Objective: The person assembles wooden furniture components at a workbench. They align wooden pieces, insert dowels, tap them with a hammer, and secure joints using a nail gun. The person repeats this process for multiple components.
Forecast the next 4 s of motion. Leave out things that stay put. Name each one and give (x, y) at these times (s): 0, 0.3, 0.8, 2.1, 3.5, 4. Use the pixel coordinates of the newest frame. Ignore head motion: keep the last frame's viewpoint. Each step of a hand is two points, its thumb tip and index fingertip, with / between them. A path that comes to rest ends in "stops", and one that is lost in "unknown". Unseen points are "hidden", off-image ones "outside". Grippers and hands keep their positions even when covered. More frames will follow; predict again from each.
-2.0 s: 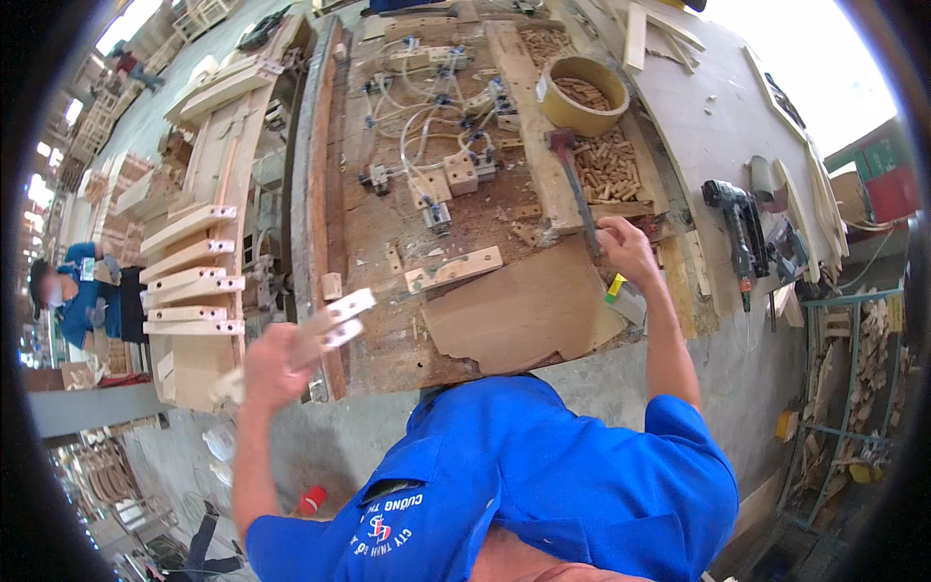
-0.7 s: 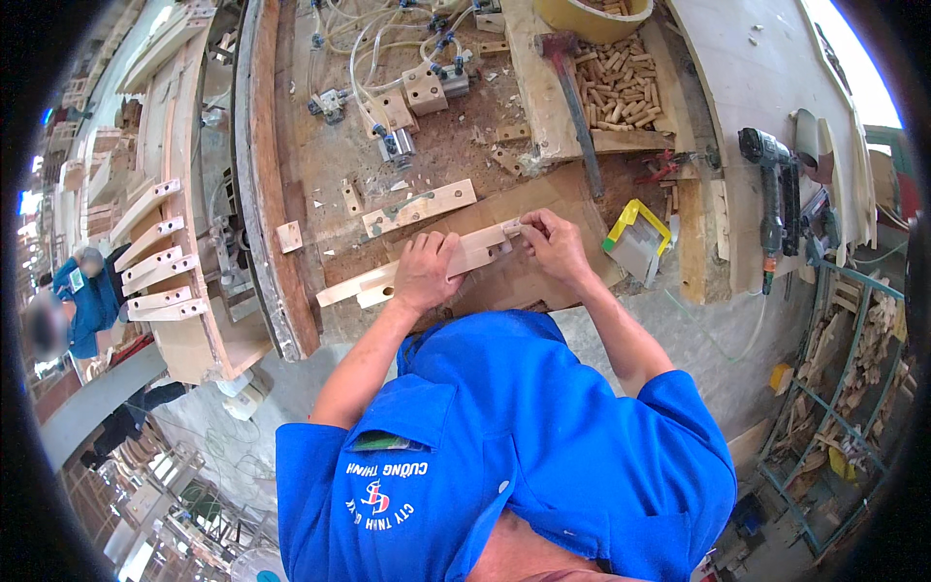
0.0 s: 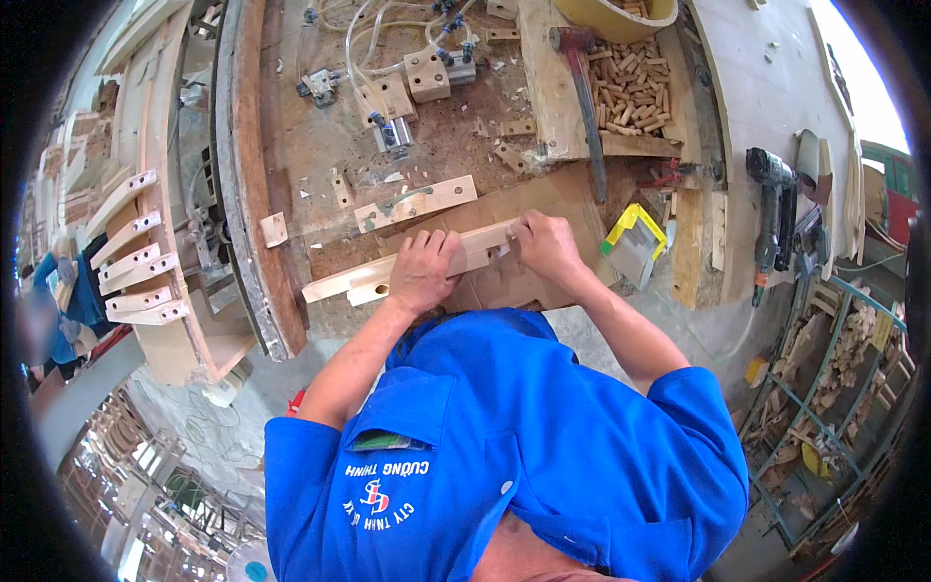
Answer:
long curved wooden piece: (407, 265) (408, 256) (409, 258) (407, 258) (389, 255) (386, 255)
short drilled wooden piece: (433, 272) (433, 265) (428, 274) (426, 263) (404, 264) (407, 262)
red-headed hammer: (585, 99) (585, 99) (585, 99) (585, 99) (583, 319) (513, 316)
left hand: (457, 273)/(455, 236) (453, 267)/(453, 231) (453, 274)/(454, 237) (451, 263)/(452, 226) (429, 267)/(433, 230) (432, 268)/(433, 233)
right hand: (516, 226)/(524, 230) (527, 205)/(530, 204) outside (518, 216)/(521, 215) (588, 287)/(580, 270) (543, 268)/(527, 272)

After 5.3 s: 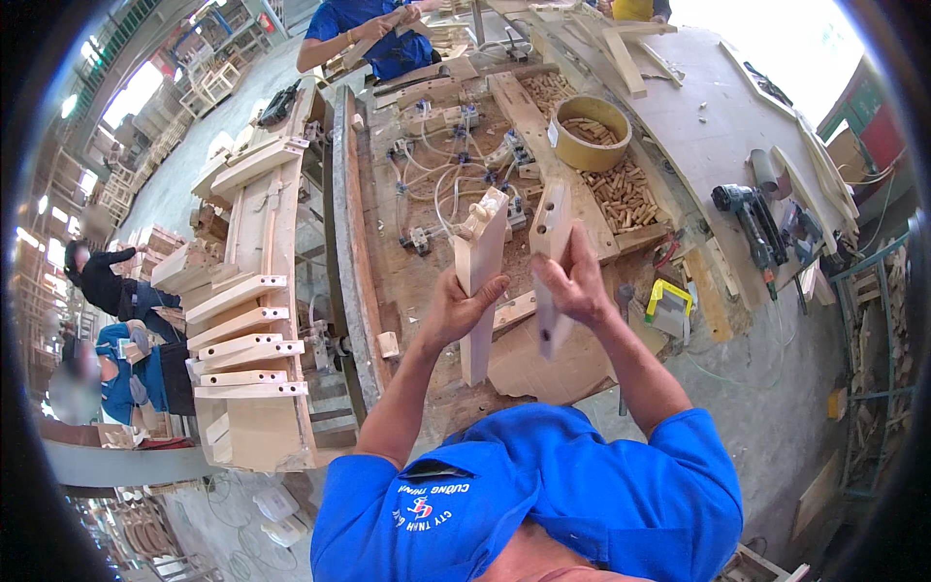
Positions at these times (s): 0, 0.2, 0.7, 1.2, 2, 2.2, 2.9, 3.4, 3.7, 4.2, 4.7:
long curved wooden piece: (479, 284) (472, 281) (462, 275) (460, 283) (444, 296) (443, 303) (437, 336) (439, 339) (436, 320) (497, 296) (492, 301)
short drilled wooden piece: (553, 266) (570, 267) (571, 283) (566, 274) (532, 258) (532, 258) (540, 268) (532, 262) (527, 243) (542, 198) (541, 206)
small wooden dowel: (482, 211) (494, 206) (508, 221) hidden hidden hidden hidden hidden hidden hidden hidden
small wooden dowel: (464, 230) (481, 227) (507, 247) hidden hidden hidden hidden hidden hidden hidden hidden
left hand: (503, 288)/(498, 267) (496, 281)/(485, 257) (496, 300)/(449, 231) (472, 309)/(452, 232) (462, 310)/(446, 230) (466, 307)/(452, 228) (500, 329)/(485, 266) (498, 322)/(482, 266) (501, 305)/(480, 243) (485, 325)/(471, 290) (464, 330)/(458, 297)
right hand: (532, 264)/(545, 237) (546, 261)/(566, 237) (538, 294)/(558, 240) (554, 291)/(569, 232) (534, 291)/(549, 241) (538, 288)/(549, 237) (554, 297)/(554, 237) (547, 300)/(549, 245) (534, 271)/(528, 219) (611, 252)/(617, 217) (575, 261)/(581, 237)

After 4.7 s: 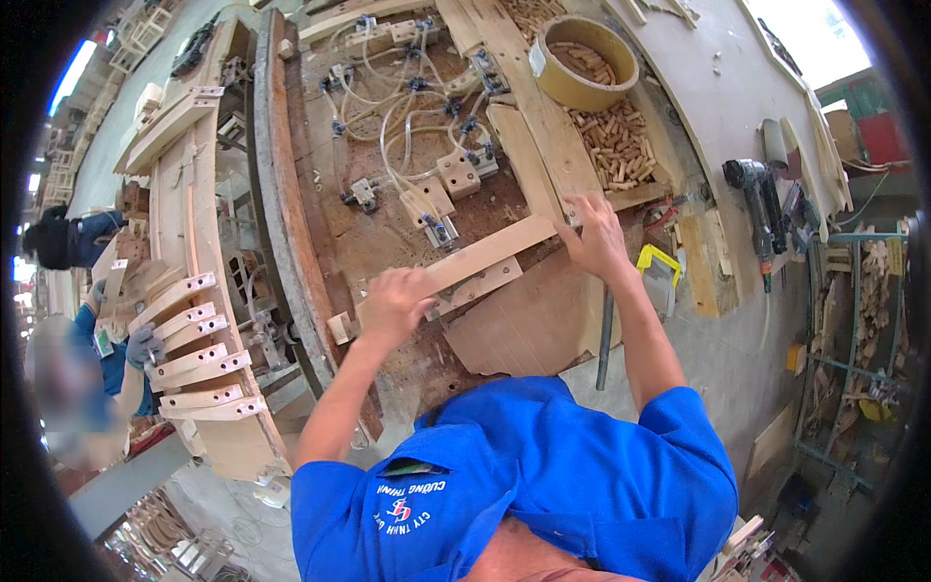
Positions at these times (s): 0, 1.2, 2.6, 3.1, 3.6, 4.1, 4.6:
red-headed hammer: (605, 327) (605, 327) (610, 307) (610, 299) (601, 311) (584, 211) (577, 203)
left hand: (428, 304)/(418, 267) (371, 204)/(367, 196) (465, 307)/(444, 279) (463, 303)/(447, 279) stops
right hand: (562, 227)/(570, 197) (532, 197)/(571, 143) (601, 297)/(609, 290) (596, 282)/(595, 290) (588, 302)/(594, 315) (581, 202)/(579, 208) (571, 193)/(576, 202)

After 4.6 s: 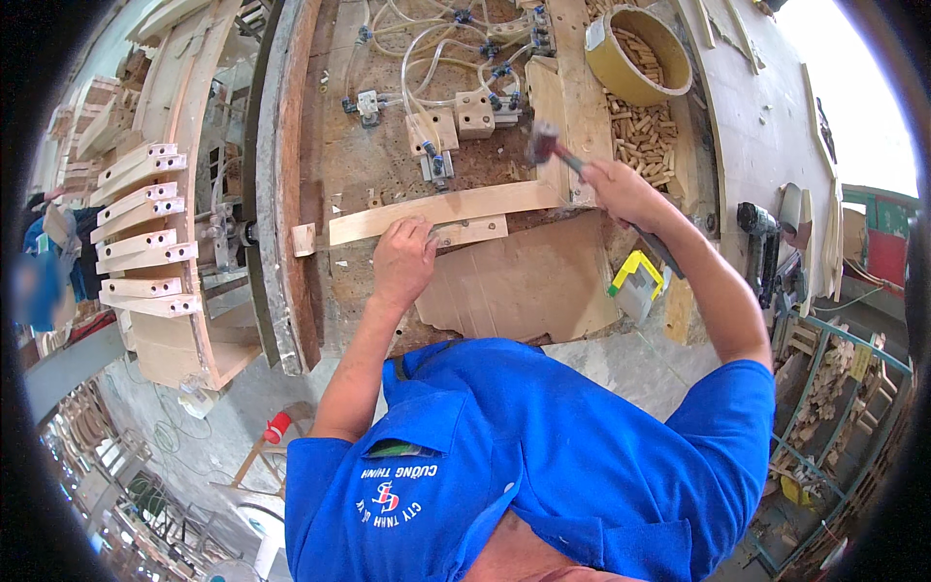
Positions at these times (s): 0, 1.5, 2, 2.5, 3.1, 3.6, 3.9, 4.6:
red-headed hammer: (594, 182) (634, 211) (600, 270) (603, 279) stops
pneumatic nail gun: (759, 255) (759, 255) (759, 255) (764, 256) (614, 245) (601, 225) (601, 224) (752, 244)
left hand: (436, 241)/(429, 223) (438, 248)/(433, 230) (440, 252)/(436, 229) (495, 262)/(489, 240) (585, 247)/(584, 242) (575, 227)/(577, 231) (577, 228)/(581, 233) (422, 140)/(411, 137)
right hand: (588, 171)/(589, 182) (614, 207)/(612, 214) (596, 277)/(606, 273) (751, 251)/(769, 236) (612, 229)/(605, 232) (587, 207)/(594, 219) (589, 207)/(596, 220) (741, 231)/(750, 242)

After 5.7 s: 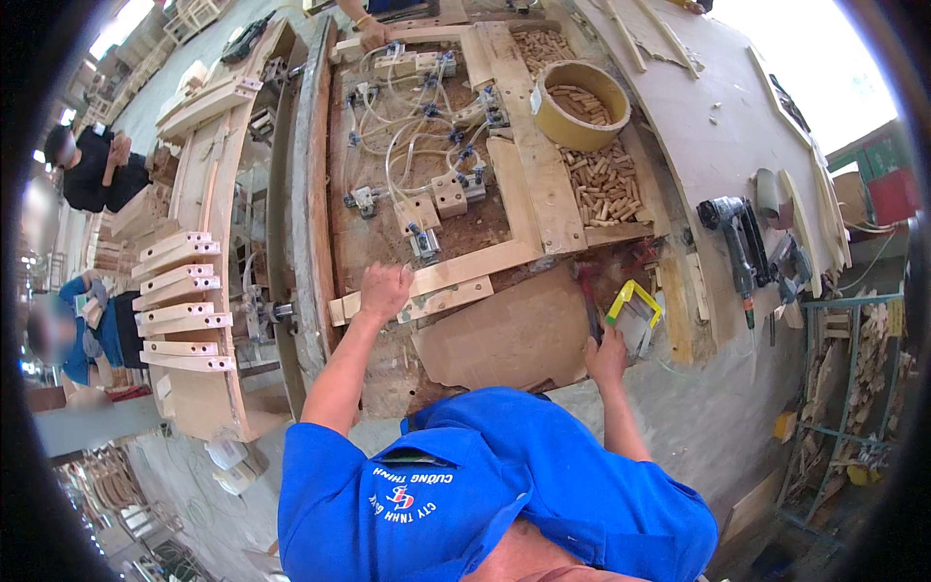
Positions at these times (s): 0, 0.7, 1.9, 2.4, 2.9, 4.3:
long curved wooden piece: (444, 275) (591, 159) (634, 58) stops
short drilled wooden piece: (515, 194) (643, 44) (672, 40) stops
long curved wooden piece: (186, 362) (186, 362) (186, 362) (186, 362) (202, 359) (460, 354)
short drilled wooden piece: (180, 348) (180, 348) (180, 348) (180, 348) (196, 350) (455, 340)
left hand: (410, 267)/(402, 278) (528, 207)/(534, 217) (327, 334)/(328, 331) (178, 361)/(167, 338) (207, 367)/(193, 341) (472, 353)/(468, 325)
right hand: (589, 340)/(604, 322) (494, 288)/(508, 244) (611, 136)/(614, 125) (550, 274)/(550, 262) (565, 346)/(571, 332) (552, 322)/(554, 316)

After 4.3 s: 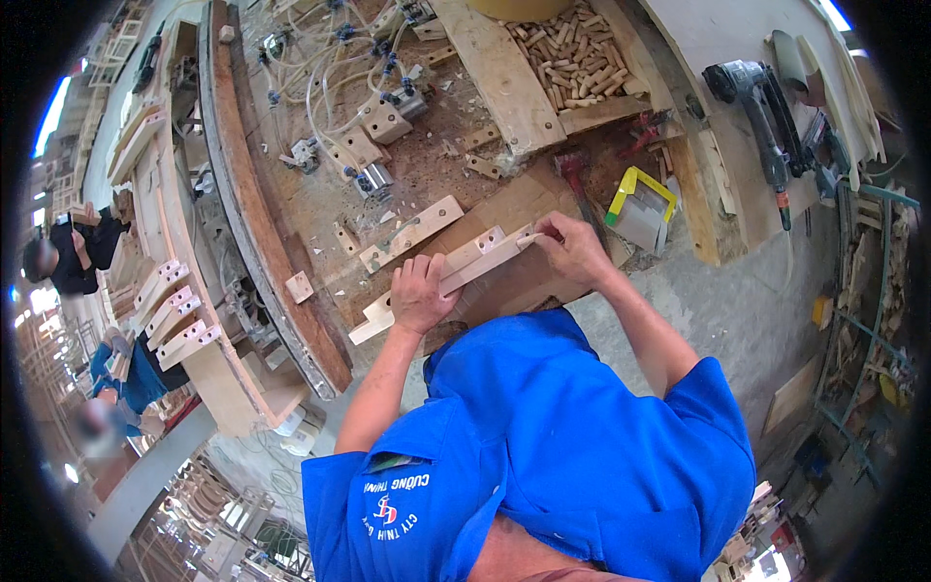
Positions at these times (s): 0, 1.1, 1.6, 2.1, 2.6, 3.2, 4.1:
red-headed hammer: (585, 204) (585, 204) (585, 204) (585, 204) (585, 204) (594, 216) (520, 334)
long curved wooden piece: (448, 284) (451, 296) (453, 291) (421, 291) (413, 296) (408, 291) (409, 287)
short drilled wooden piece: (436, 272) (437, 279) (440, 278) (410, 283) (411, 282) (403, 283) (403, 281)
small wooden dowel: (528, 239) (532, 244) (530, 239) (500, 243) (495, 242) (497, 249) hidden
small wooden dowel: hidden hidden hidden (516, 246) (499, 249) (498, 257) hidden
left hand: (458, 282)/(444, 256) (458, 296)/(446, 263) (461, 296)/(449, 260) (431, 295)/(415, 267) (433, 295)/(416, 266) (423, 301)/(407, 269) (429, 290)/(413, 262)
right hand: (539, 232)/(540, 224) outside outside (524, 245)/(526, 238) (505, 244)/(509, 240) (576, 200)/(589, 189) (522, 289)/(521, 289)

